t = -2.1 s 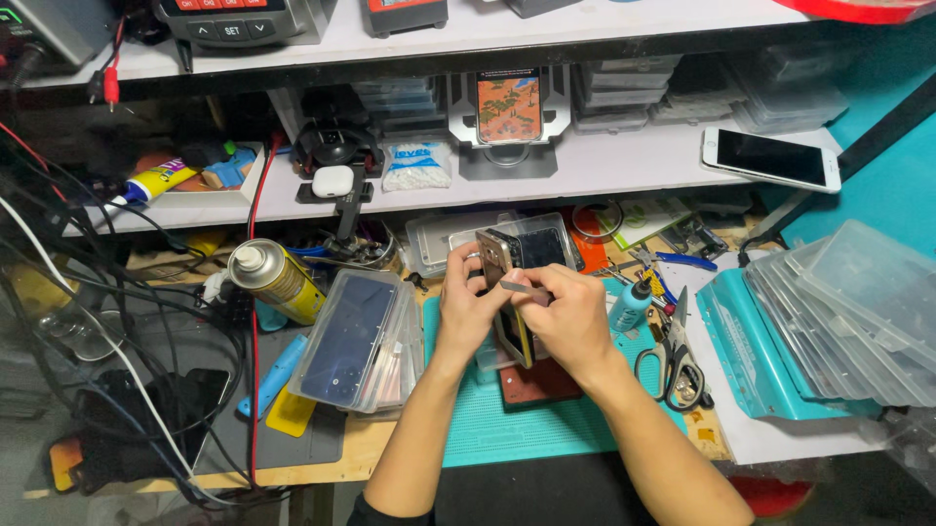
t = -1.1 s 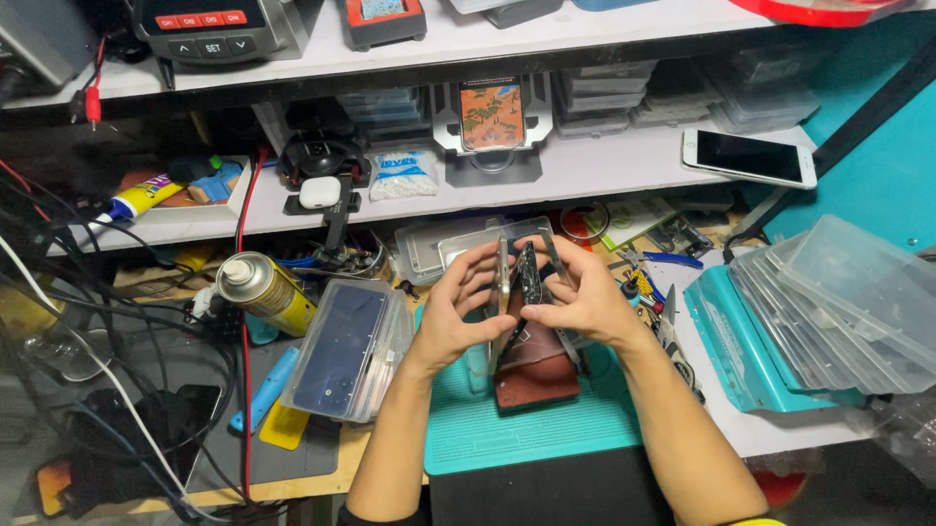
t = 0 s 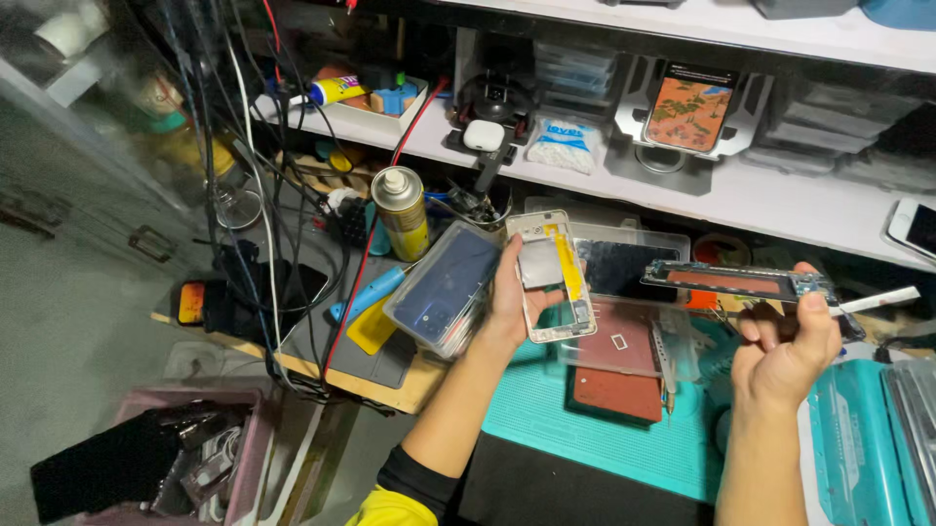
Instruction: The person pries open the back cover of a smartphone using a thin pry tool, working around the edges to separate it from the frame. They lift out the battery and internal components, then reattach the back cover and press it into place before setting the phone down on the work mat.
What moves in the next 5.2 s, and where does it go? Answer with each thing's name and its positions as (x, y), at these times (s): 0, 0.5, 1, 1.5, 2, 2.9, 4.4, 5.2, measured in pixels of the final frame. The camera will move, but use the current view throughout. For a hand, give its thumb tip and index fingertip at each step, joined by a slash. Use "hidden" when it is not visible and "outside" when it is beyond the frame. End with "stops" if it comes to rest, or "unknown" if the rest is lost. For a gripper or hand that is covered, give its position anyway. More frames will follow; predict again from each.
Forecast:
gold phone back housing with battery: (550, 275) (602, 269) (602, 272) (609, 273) (608, 294) hidden (649, 267) (649, 267)
phone midframe with blue circuit board: (736, 283) (754, 289) (698, 321) (687, 325) (672, 262) (579, 273) (576, 276) (571, 277)
gold phone screen with copper backing: (730, 282) (748, 287) (694, 325) (685, 332) (664, 263) (571, 278) stops
thin metal pry tool: (875, 301) (896, 323) (818, 281) (794, 259) (806, 274) (753, 314) (702, 323) (674, 333)
left hand: (517, 235)/(559, 235) (587, 258)/(598, 249) (595, 261)/(611, 270) (590, 283)/(585, 262) (561, 274)/(561, 291) (599, 276)/(604, 233) (611, 294)/(602, 245) (599, 298)/(597, 256)
right hand: (818, 297)/(799, 273) (838, 312)/(825, 287) (806, 330)/(747, 268) (799, 321)/(722, 244) (747, 304)/(745, 249) (728, 304)/(701, 270) (677, 312)/(682, 305) (664, 324)/(659, 307)

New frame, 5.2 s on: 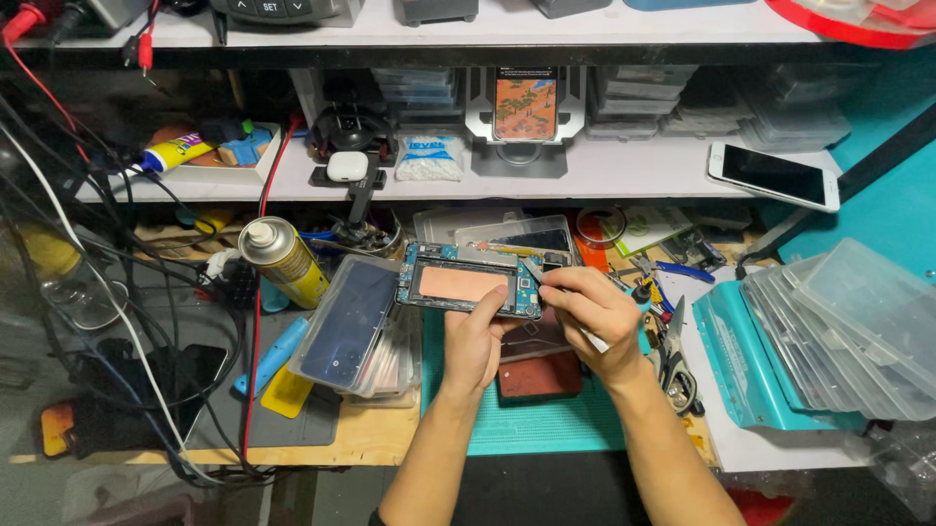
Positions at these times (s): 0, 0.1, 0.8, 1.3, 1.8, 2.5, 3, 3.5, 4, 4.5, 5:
phone midframe with blue circuit board: (469, 281) (470, 281) (470, 272) (473, 248) (487, 264) (532, 255) (533, 254) (527, 251) stops
gold phone screen with copper backing: (464, 285) (464, 285) (467, 278) (467, 247) (489, 264) (540, 256) (540, 254) (540, 253) (542, 249) stops
thin metal pry tool: (566, 307) (568, 304) (575, 287) (577, 291) (567, 290) (569, 261) (573, 262) (575, 262) (567, 263) (572, 262) (566, 271)
left hand: (499, 293)/(488, 254) (500, 291)/(497, 262) (501, 299)/(498, 273) (489, 271)/(446, 220) (493, 268)/(483, 220) (538, 264)/(539, 223) (539, 264)/(535, 221) (538, 269)/(514, 215) (538, 264)/(517, 217) (539, 265)/(514, 216) (536, 261)/(520, 222)
right hand: (557, 301)/(547, 287) (557, 301)/(549, 288) (547, 284)/(546, 264) (524, 296)/(529, 281) (522, 302)/(518, 284) (544, 292)/(530, 272) (547, 293)/(532, 266) (545, 291)/(536, 265) (542, 288)/(529, 261) (545, 286)/(530, 255) (537, 286)/(529, 255)

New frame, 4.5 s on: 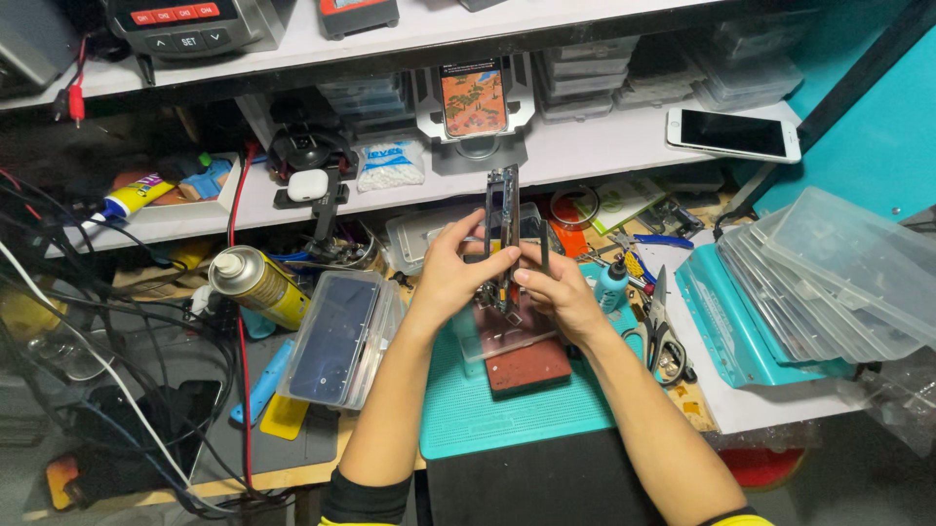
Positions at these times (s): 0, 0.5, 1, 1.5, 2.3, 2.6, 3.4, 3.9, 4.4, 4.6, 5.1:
phone midframe with blue circuit board: (499, 241) (497, 241) (476, 227) (481, 237) (484, 236) (485, 236) (478, 231) (475, 231) (477, 234) (466, 236) (505, 274)
gold phone screen with copper backing: (512, 238) (507, 237) (486, 223) (491, 232) (506, 230) (502, 231) (494, 228) (501, 229) (511, 226) (524, 223) (577, 209)
thin metal pry tool: (544, 248) (539, 258) (524, 256) (543, 254) (550, 253) (543, 261) (523, 272) (535, 265) (548, 252) (561, 240) hidden
left hand: (511, 256)/(483, 211) (508, 253)/(490, 216) (503, 240)/(455, 205) (498, 247)/(469, 212) (506, 250)/(469, 210) (510, 253)/(474, 210) (508, 248)/(464, 211) (497, 250)/(466, 215) (493, 244)/(466, 216) (474, 244)/(457, 213) (503, 318)/(472, 257)
right hand: (519, 276)/(503, 247) (512, 277)/(502, 247) (506, 281)/(520, 264) (513, 285)/(503, 251) (520, 281)/(511, 244) (514, 290)/(507, 245) (505, 292)/(509, 244) (508, 293)/(500, 246) (521, 275)/(506, 244) (547, 253)/(517, 250) (630, 225)/(564, 227)

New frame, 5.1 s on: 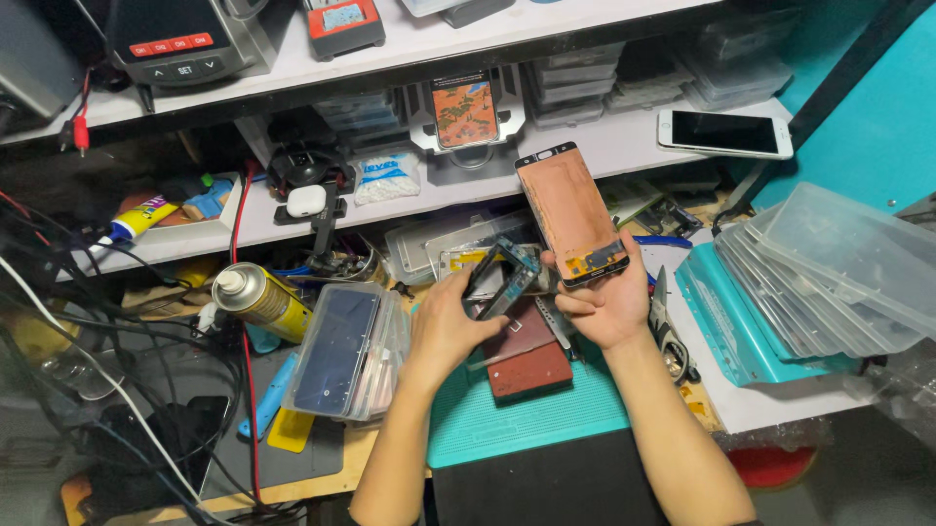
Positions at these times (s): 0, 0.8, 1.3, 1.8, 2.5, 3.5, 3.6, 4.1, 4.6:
phone midframe with blue circuit board: (500, 281) (432, 325) stops
gold phone screen with copper backing: (572, 213) (501, 262) (476, 259) (478, 265) (464, 256) (525, 290) (523, 279) (531, 285) (525, 289)
thin metal pry tool: hidden hidden (602, 250) (612, 250) (599, 242) (592, 236) (587, 242) (604, 251) (605, 270)
left hand: (503, 324)/(471, 265) (481, 265)/(495, 266) (460, 267)/(472, 255) (466, 280)/(480, 267) (459, 281)/(471, 266) (491, 278)/(538, 270) (495, 274)/(530, 266) (479, 264)/(483, 248) (473, 268)/(476, 258)
right hand: (625, 227)/(560, 231) (570, 238)/(513, 262) (550, 265)/(546, 263) (554, 262)/(550, 259) (552, 257)/(539, 250) (548, 251)/(541, 240) (542, 255)/(537, 250) (556, 261)/(551, 263) (549, 272)/(547, 272)

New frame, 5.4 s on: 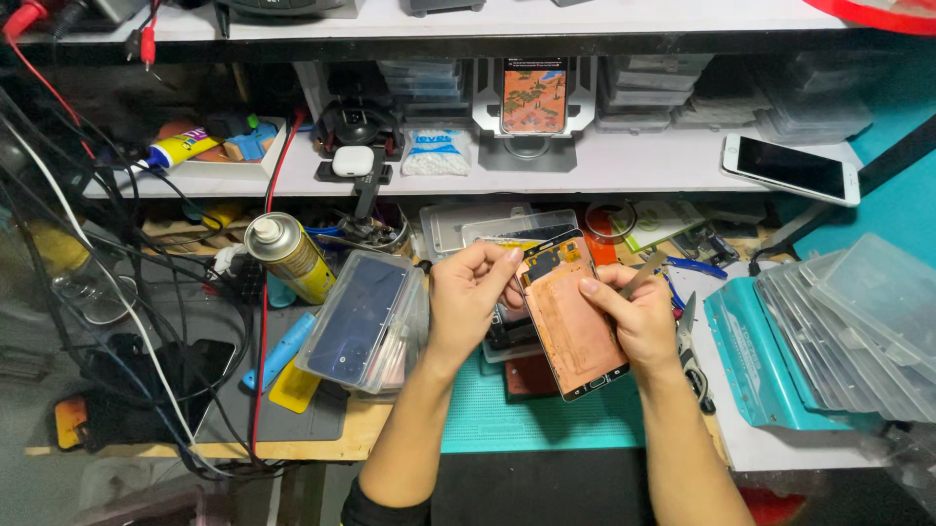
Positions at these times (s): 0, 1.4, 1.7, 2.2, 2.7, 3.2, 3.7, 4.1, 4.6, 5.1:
gold phone screen with copper backing: (572, 313) (547, 296) (545, 291) (542, 288) (541, 282) (540, 283) (543, 276) (528, 251) (545, 261) (539, 273)
thin metal pry tool: (642, 275) (611, 260) (614, 279) (608, 295) (607, 298) (607, 300) (616, 270) (621, 272) (626, 274) (643, 277)
left hand: (515, 253)/(522, 264) (514, 268)/(522, 257) (504, 269)/(498, 243) (498, 267)/(496, 251) (495, 264)/(493, 254) (495, 264)/(488, 257) (525, 284)/(529, 267) (526, 276)/(524, 254) (521, 267)/(515, 244) (506, 272)/(506, 262)
right hand: (588, 283)/(585, 287) (567, 269)/(559, 275) (568, 273)/(567, 276) (564, 279)/(571, 281) (561, 279)/(571, 278) (562, 280)/(570, 277) (560, 270)/(575, 243) (527, 308)/(541, 260) (586, 280)/(576, 283) (585, 277)/(579, 271)

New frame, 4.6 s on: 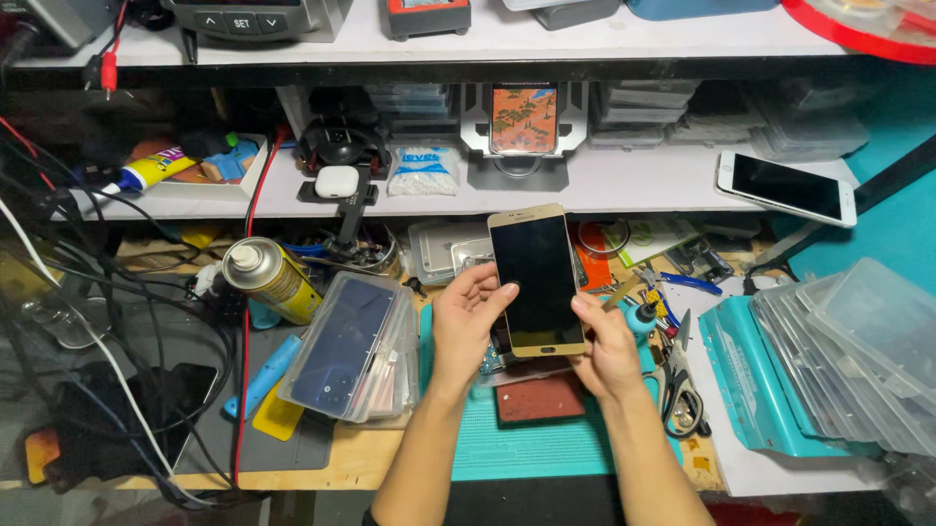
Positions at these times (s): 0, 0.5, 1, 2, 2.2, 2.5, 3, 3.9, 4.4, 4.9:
phone midframe with blue circuit board: (497, 348) (497, 348) (497, 348) (497, 348) (497, 348) (541, 343) (546, 366) (596, 363) (578, 332) (576, 330)
gold phone screen with copper backing: (537, 282) (531, 294) (529, 296) (526, 299) (517, 282) (478, 263) (468, 259) (542, 306) (520, 290) (514, 288)
thin metal pry tool: (620, 295) (637, 298) (635, 297) (629, 297) (612, 293) (614, 286) (615, 294) (584, 330) (658, 299) (606, 321)
left hand: (511, 289)/(506, 265) (497, 294)/(497, 283) (493, 296)/(495, 288) (487, 297)/(491, 287) (483, 284)/(487, 272) (448, 254)/(458, 245) (495, 291)/(478, 281) (534, 358)/(516, 278) (529, 340)/(493, 263) (525, 341)/(494, 263)
right hand: (579, 301)/(569, 305) (578, 298)/(572, 291) (576, 299)/(571, 293) (571, 298)/(562, 292) (561, 300)/(554, 294) (579, 301)/(583, 289) (578, 323)/(594, 317) (571, 338)/(584, 318) (642, 318)/(654, 310) (612, 346)/(625, 346)

